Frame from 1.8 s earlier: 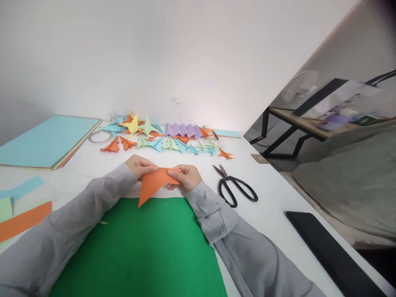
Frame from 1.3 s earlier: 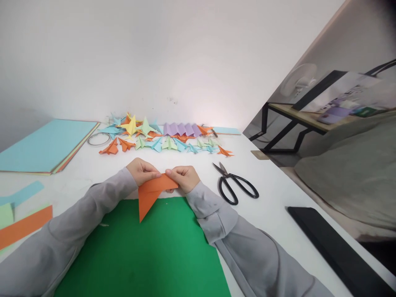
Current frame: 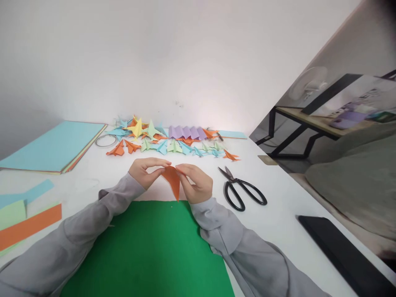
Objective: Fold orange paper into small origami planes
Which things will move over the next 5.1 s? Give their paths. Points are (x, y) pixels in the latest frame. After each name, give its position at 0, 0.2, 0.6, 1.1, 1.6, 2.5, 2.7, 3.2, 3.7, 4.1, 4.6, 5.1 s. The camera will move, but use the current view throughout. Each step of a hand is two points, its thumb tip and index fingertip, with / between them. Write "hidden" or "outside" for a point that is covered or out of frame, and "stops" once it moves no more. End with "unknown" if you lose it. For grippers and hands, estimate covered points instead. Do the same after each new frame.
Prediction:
folded orange paper: (173, 178) (163, 176) (166, 174) (172, 158) (180, 164) (178, 164) (178, 163) (179, 164) (181, 161) (181, 164) (185, 161) (184, 161)
left hand: (166, 169)/(170, 167) (166, 171)/(168, 170) (166, 172)/(170, 171) (168, 167)/(166, 165) (172, 174)/(171, 171) (172, 172)/(170, 173) (173, 173)/(170, 172) (176, 178)/(172, 177) (172, 174)/(172, 170) (175, 180)/(172, 177) (172, 183)/(173, 171) (175, 179)/(169, 180)
right hand: (181, 173)/(173, 169) (173, 182)/(163, 178) (175, 180)/(167, 173) (169, 172)/(175, 180) (172, 171)/(176, 179) (171, 170)/(175, 180) (171, 170)/(176, 180) (170, 173)/(173, 181) (172, 170)/(177, 180) (169, 174)/(172, 180) (176, 166)/(180, 176) (175, 168)/(180, 181)

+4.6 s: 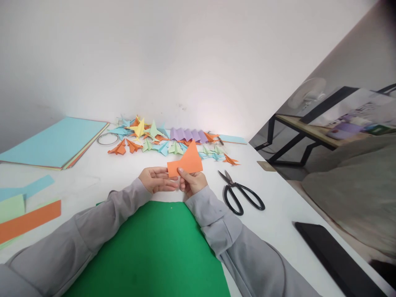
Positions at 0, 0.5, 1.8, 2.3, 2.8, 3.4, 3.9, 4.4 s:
folded orange paper: (187, 163) (187, 162) (175, 167) (172, 165) (171, 164) (174, 167) (173, 168) (177, 166)
left hand: (173, 184)/(174, 172) (176, 180)/(170, 181) (175, 178)/(170, 178) (174, 176)/(168, 175) (173, 176)/(167, 173) (176, 180)/(170, 177) (174, 181)/(169, 178) (168, 177)/(164, 170)
right hand: (178, 167)/(181, 177) (176, 169)/(181, 182) (170, 174)/(175, 182) (173, 172)/(175, 180) (174, 168)/(177, 182) (170, 177)/(174, 183) (170, 181)/(173, 183) (176, 178)/(180, 180)

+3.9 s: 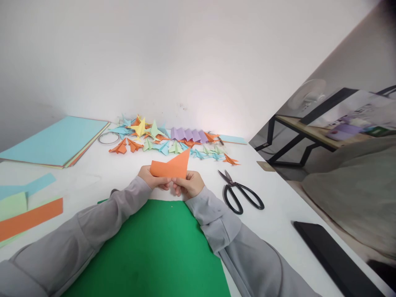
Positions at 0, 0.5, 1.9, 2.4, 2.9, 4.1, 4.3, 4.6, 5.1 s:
folded orange paper: (174, 167) (177, 165) (169, 168) (165, 170) (166, 168) (172, 166) (172, 166) (171, 167) (167, 166)
left hand: (175, 180)/(170, 177) (169, 176)/(165, 169) (164, 179)/(170, 180) (160, 176)/(163, 179) (165, 177)/(171, 177) (162, 176)/(163, 181) (162, 176)/(163, 180) (159, 175)/(161, 174) (163, 176)/(171, 174)
right hand: (171, 179)/(174, 182) (177, 177)/(180, 179) (171, 179)/(167, 180) (188, 169)/(183, 172) (170, 178)/(167, 177) (181, 167)/(177, 167) (181, 167)/(178, 167) (176, 171)/(173, 171) (172, 174)/(168, 174)

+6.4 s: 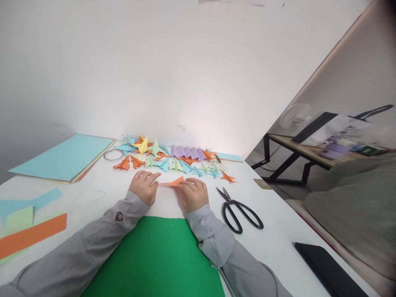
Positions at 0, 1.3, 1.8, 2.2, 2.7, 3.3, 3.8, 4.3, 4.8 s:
folded orange paper: (175, 182) (165, 183) (168, 186) (170, 184) (172, 181) (168, 183) (171, 187) (169, 190) (171, 203)
left hand: (155, 183)/(156, 185) (159, 188)/(162, 191) (162, 190)/(167, 191) (158, 186)/(164, 186) (150, 178)/(154, 179) (155, 176)/(156, 179) (161, 178)/(159, 180) (159, 177)/(158, 183) (162, 180)/(159, 186)
right hand: (183, 186)/(179, 187) (184, 186)/(180, 185) (176, 190)/(172, 190) (180, 187)/(175, 187) (182, 185)/(179, 185) (188, 183)/(184, 186) (188, 181)/(185, 186) (185, 182)/(184, 188) (174, 189)/(177, 195)

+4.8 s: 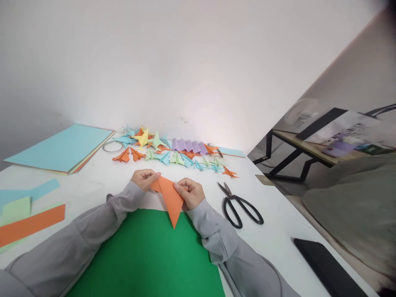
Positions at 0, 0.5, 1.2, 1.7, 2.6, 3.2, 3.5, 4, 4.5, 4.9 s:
folded orange paper: (171, 197) (169, 207) (185, 195) (178, 177) (176, 181) (174, 175) (171, 178) (180, 165) (168, 185) (164, 180)
left hand: (162, 174)/(159, 180) (168, 187)/(165, 185) (170, 193)/(168, 188) (174, 193)/(165, 188) (171, 198)/(165, 191) (167, 182)/(164, 169) (163, 179)/(163, 178) (163, 177)/(165, 170) (163, 191)/(167, 185) (160, 176)/(164, 178)
right hand: (174, 183)/(177, 189) (169, 188)/(175, 198) (190, 170)/(190, 182) (168, 189)/(173, 193) (191, 168)/(191, 174) (195, 169)/(193, 174) (183, 181)/(188, 166) (185, 175)/(186, 175) (188, 173)/(178, 175) (180, 181)/(184, 182)

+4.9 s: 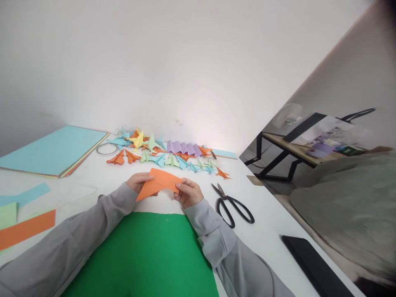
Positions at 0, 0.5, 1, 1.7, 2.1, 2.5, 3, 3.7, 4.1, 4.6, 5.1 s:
folded orange paper: (159, 182) (156, 172) (156, 174) (145, 168) (147, 169) (150, 170) (148, 172) stops
black-handled scissors: (230, 204) (230, 204) (227, 206) (170, 195) (172, 199) (173, 199) (173, 200) (176, 198) stops
left hand: (156, 179)/(159, 181) (160, 175)/(164, 176) (158, 174)/(161, 172) (147, 171)/(151, 166) (150, 172)/(151, 168) (153, 173)/(157, 172) (159, 177)/(158, 173) (158, 178)/(162, 176) (158, 178)/(160, 175) (159, 182)/(162, 176) (157, 182)/(161, 177)
right hand: (175, 184)/(179, 185) (173, 183)/(175, 186) (226, 211)/(231, 204) (178, 183)/(166, 185) (180, 183)/(157, 193) (180, 183)/(158, 191) (177, 184)/(157, 187) (181, 183)/(159, 184) (182, 182)/(158, 185) (185, 183)/(157, 195) (185, 182)/(158, 192)

